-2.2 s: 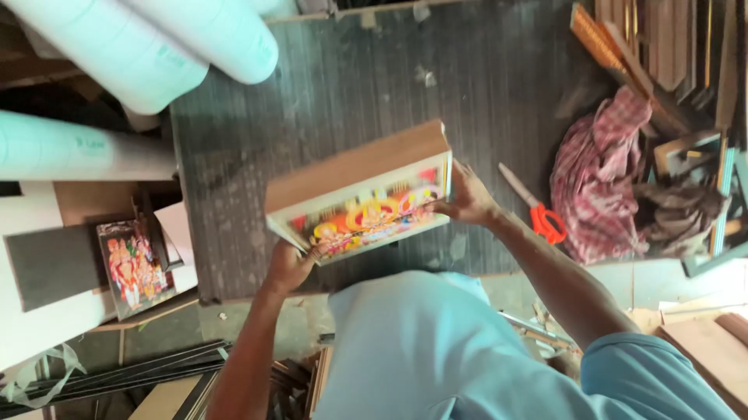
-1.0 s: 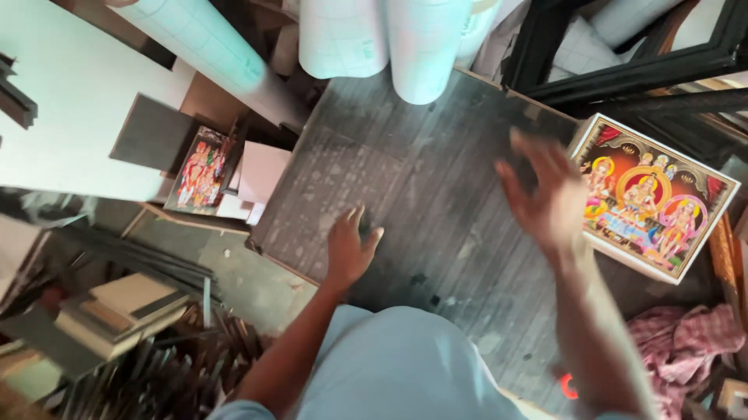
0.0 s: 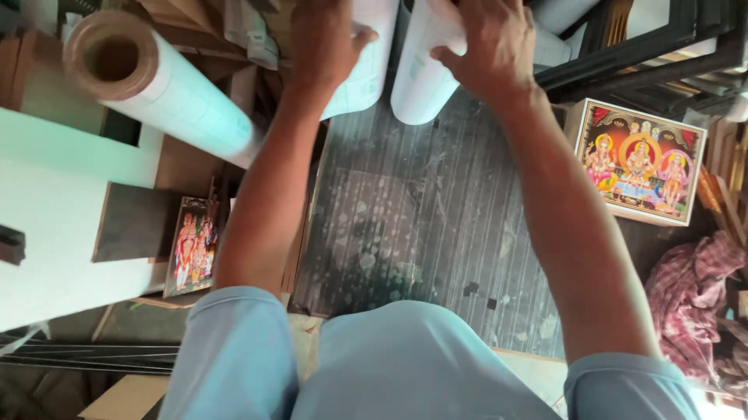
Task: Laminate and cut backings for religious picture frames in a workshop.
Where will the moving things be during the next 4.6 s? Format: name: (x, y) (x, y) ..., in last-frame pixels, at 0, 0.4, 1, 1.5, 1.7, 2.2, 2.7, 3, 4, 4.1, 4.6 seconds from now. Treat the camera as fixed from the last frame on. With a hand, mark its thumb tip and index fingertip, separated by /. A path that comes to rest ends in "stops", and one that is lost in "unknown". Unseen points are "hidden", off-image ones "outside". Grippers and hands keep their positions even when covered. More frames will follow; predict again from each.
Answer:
white laminating film roll with green grid: (338, 58) (339, 56) (278, 97) (306, 163) (380, 200) (451, 235) (469, 220) (478, 207) (532, 189) stops
deity picture board with dark back: (639, 161) (639, 161) (639, 161) (639, 161) (639, 161) (639, 161) (639, 161) (639, 161) (654, 171) (649, 171) (643, 175)
right hand: (440, 56)/(455, 3) (454, 29)/outside outside unknown

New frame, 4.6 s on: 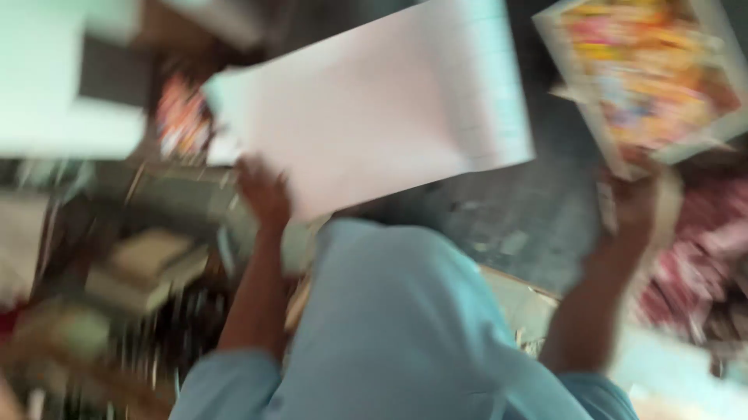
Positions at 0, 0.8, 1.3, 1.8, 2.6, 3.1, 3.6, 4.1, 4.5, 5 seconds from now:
deity picture board with dark back: (645, 76) (328, 114) (322, 122) (317, 120) (282, 106) (300, 131) (313, 151) (313, 150) (311, 148) (299, 136)
orange-handled scissors: (623, 240) (623, 240) (623, 240) (623, 240) (623, 240) (591, 223) (382, 236) (365, 210) (365, 205) (354, 179)
left hand: (282, 172)/(254, 158) (248, 142)/(253, 154) (249, 137)/(257, 138) (247, 129)/(255, 143) (243, 192)/(257, 190) (253, 194)/(254, 192) (247, 188)/(255, 184) (251, 189)/(261, 189) (310, 178)/(317, 179) (305, 181)/(310, 178)
right hand: (653, 164)/(641, 152) (371, 160)/(355, 145) (353, 172)/(360, 143) (362, 169)/(362, 140) (619, 278)/(640, 262) (581, 254)/(579, 247) (398, 259)/(383, 254) (366, 236)/(362, 235) (363, 230)/(359, 231) (349, 200)/(348, 205)

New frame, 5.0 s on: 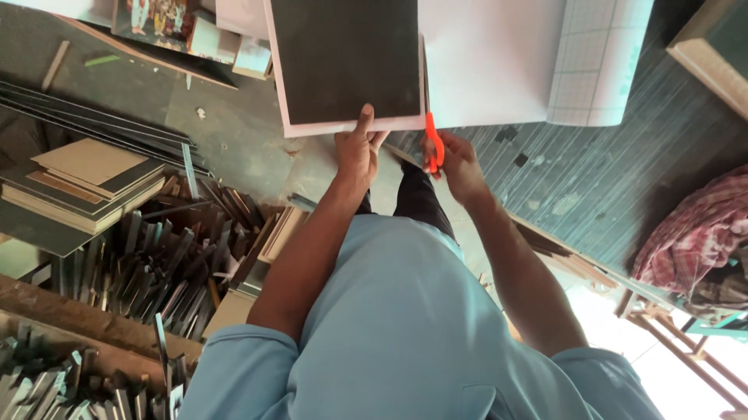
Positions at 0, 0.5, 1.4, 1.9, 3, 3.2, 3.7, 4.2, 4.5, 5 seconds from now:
white laminating film roll with green grid: (600, 58) (600, 58) (600, 58) (600, 58) (600, 58) (600, 58) (600, 58) (600, 58) (600, 58) (517, 27)
deity picture board with dark back: (347, 52) (348, 40) (375, 39) (345, 43) stops
deity picture board with dark back: (727, 41) (727, 41) (727, 41) (727, 41) (727, 41) (727, 41) outside outside outside (698, 96)
orange-handled scissors: (429, 117) outside (564, 175) (564, 205) stops
white cut laminate sheet: hidden (349, 48) (375, 42) (344, 45) stops
left hand: (369, 109)/(366, 106) (368, 114)/(366, 114) (379, 122)/(376, 127) (402, 76)/(402, 69) (611, 124)/(621, 78) (721, 107)/(738, 60) (716, 89)/(704, 52) outside outside (474, 31)/outside
right hand: (429, 140)/(421, 145) (428, 4)/(425, 19) (557, 203)/(565, 195) outside (706, 154)/outside (718, 161)/outside outside outside outside (742, 194)/(727, 182)

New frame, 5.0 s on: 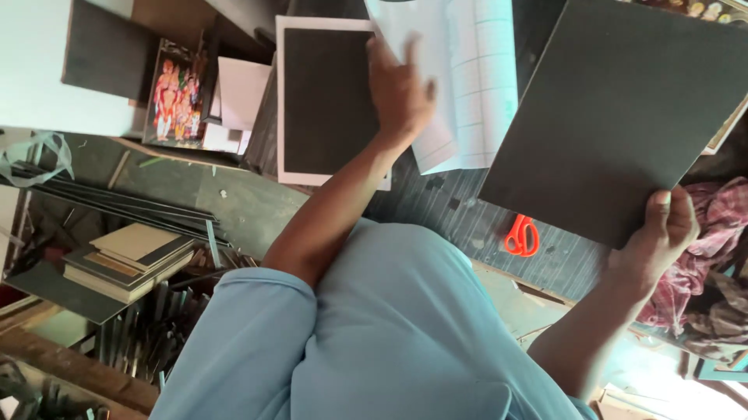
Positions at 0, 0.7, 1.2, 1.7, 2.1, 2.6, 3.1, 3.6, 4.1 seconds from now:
white laminating film roll with green grid: (467, 82) (480, 73) (472, 79) (472, 79) (472, 79) (530, 60) (526, 51) (480, 96) (480, 96)
deity picture board with dark back: (619, 117) (371, 99) (364, 92) (360, 94) (354, 94) (355, 87) (351, 89) (349, 106) (344, 110)
orange-handled scissors: (522, 228) (522, 228) (522, 228) (522, 228) (522, 228) (522, 228) (522, 228) (537, 190) (541, 204)
left hand: (435, 88)/(422, 46) (312, 108)/(311, 116) (304, 104)/(301, 109) (303, 109)/(302, 114) (300, 112)/(301, 114) (309, 134)/(305, 132) (310, 163)/(317, 169) (305, 165)/(309, 172) (303, 162)/(306, 169)
right hand: (664, 191)/(655, 182) (429, 123)/(435, 97) (418, 125)/(426, 101) (407, 125)/(424, 96) (409, 123)/(420, 94) (518, 113)/(519, 88) (522, 118)/(534, 73) (524, 195)/(536, 186) (529, 234)/(544, 219)

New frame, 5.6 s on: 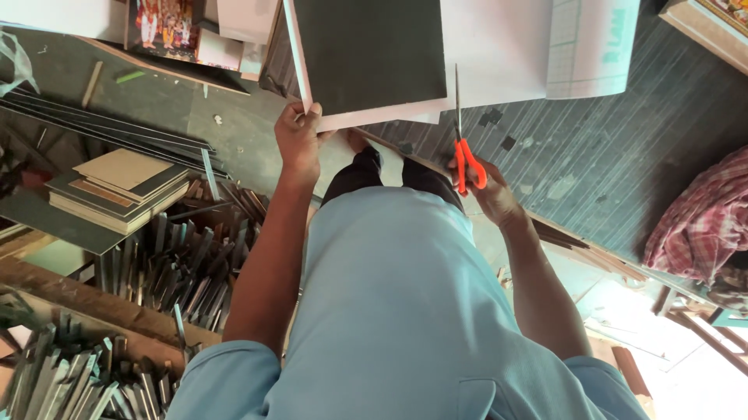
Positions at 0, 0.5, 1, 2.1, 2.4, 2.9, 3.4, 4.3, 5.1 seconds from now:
white laminating film roll with green grid: (591, 47) (591, 47) (591, 47) (591, 47) (591, 47) (591, 47) (591, 47) (591, 47) (505, 52)
deity picture board with dark back: (372, 49) (363, 58) (361, 66) (370, 42) (359, 38) (342, 60) stops
deity picture board with dark back: (729, 12) (729, 12) (729, 12) (729, 12) (729, 12) (729, 12) outside outside (545, 32)
orange-handled scissors: (460, 140) (450, 146) (440, 120) outside (638, 19) (622, 143) stops
white cut laminate sheet: hidden hidden hidden (369, 52) (358, 42) (337, 64) stops
left hand: (317, 104)/(315, 108) (317, 120)/(326, 112) (360, 113)/(354, 111) (365, 117)/(360, 116) (368, 124)/(356, 117) (486, 103)/(484, 114) (728, 60)/(695, 32) outside (328, 44)/(329, 52)
right hand: (471, 170)/(451, 165) (452, 176)/(443, 172) (451, 140)/(434, 145) (463, 9)/(455, 18) (617, 63)/(621, 53) (686, 167)/(682, 159) outside outside (556, 136)/(562, 134)

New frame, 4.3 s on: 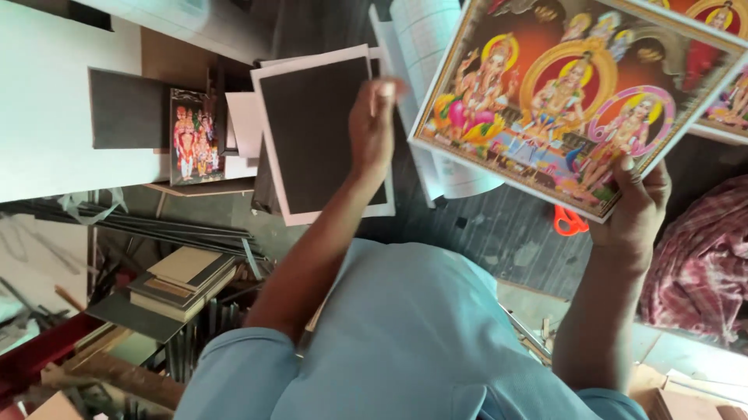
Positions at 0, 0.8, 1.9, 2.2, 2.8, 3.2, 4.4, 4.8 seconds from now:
white laminating film roll with green grid: (438, 82) (399, 118) (370, 148) (355, 149) (355, 149) (355, 149) (420, 104) (415, 119)
deity picture board with dark back: (573, 93) (272, 170) (243, 175) (238, 177) (229, 178) (227, 174) (270, 145) (256, 146)
left hand: (390, 91)/(399, 91) (264, 143)/(271, 147) (302, 226)/(302, 184) (276, 194)/(268, 188) (261, 166)/(253, 156) (259, 167)/(254, 159) (239, 155)/(238, 155) (245, 155)/(244, 154)
right hand: (624, 158)/(627, 141) (414, 199)/(414, 198) (350, 167)/(336, 148) (353, 182)/(326, 155) (329, 199)/(312, 191) (327, 198)/(307, 187) (444, 149)/(464, 114) (350, 169)/(347, 152)

